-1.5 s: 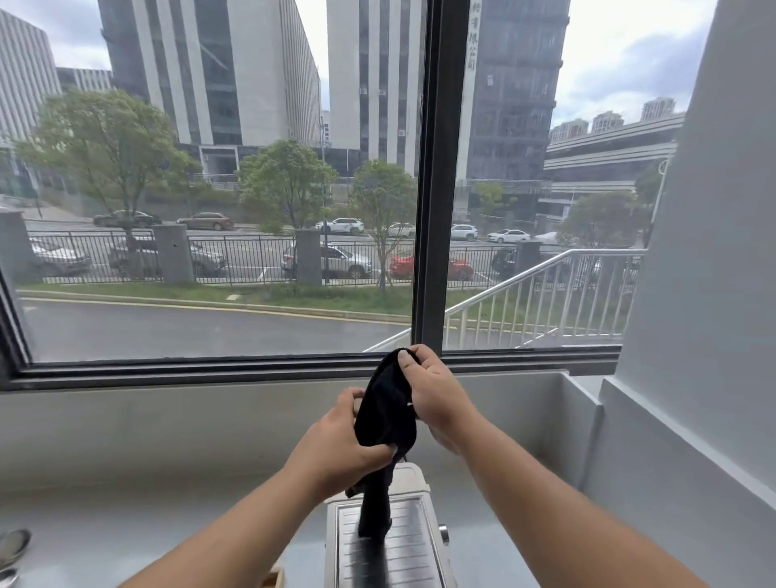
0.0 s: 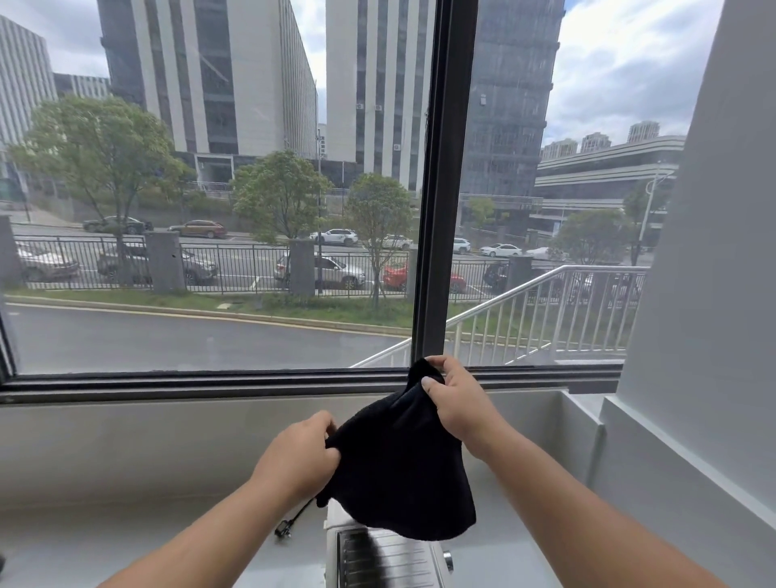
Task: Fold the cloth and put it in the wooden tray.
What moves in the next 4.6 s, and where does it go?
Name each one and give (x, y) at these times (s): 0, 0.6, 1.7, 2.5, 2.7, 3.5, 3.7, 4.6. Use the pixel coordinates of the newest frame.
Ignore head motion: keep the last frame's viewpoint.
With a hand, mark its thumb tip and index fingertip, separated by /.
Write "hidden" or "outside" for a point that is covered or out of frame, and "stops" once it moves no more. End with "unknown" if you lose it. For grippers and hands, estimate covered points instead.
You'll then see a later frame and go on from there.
black cloth: (400, 467) (386, 456) (373, 458) (374, 448) (374, 444) (375, 448) (377, 456) (393, 452)
left hand: (324, 451)/(327, 445) (319, 406)/(331, 427) (308, 443)/(320, 400) (291, 403)/(307, 402) (302, 419)/(310, 399) (307, 400)/(298, 410) (315, 400)/(309, 410) (386, 394)/(385, 404)
right hand: (426, 379)/(419, 365) (444, 379)/(436, 366) (435, 426)/(431, 385) (453, 402)/(444, 379) (454, 401)/(447, 385) (450, 392)/(457, 407) (441, 394)/(442, 409) (388, 398)/(387, 401)

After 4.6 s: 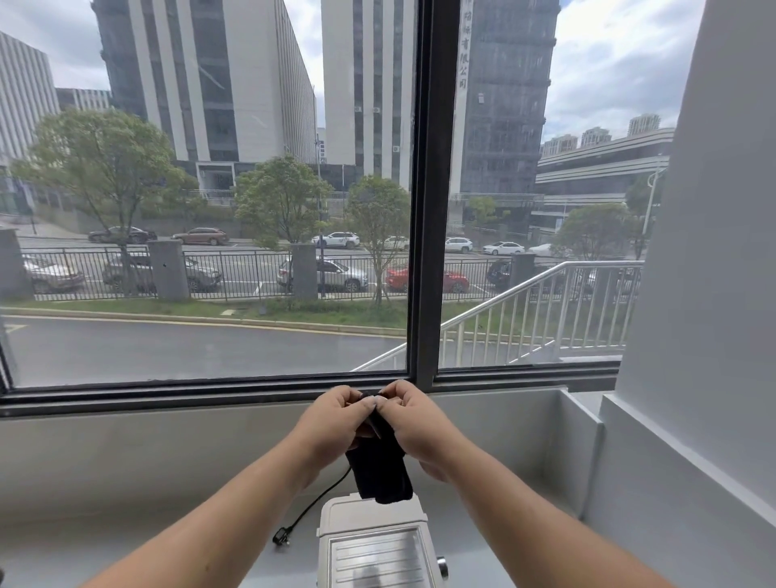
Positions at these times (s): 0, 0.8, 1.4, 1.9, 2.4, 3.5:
black cloth: (380, 458) (415, 431) (422, 457) (400, 484) (315, 476) outside
left hand: (372, 399)/(372, 410) (388, 418)/(357, 412) (413, 433)/(403, 432) (382, 459)/(376, 458) (297, 454)/(294, 452) outside
right hand: (374, 403)/(374, 406) (434, 408)/(424, 391) (448, 432)/(437, 421) (426, 477)/(415, 464) (346, 465)/(346, 434) outside/(206, 572)

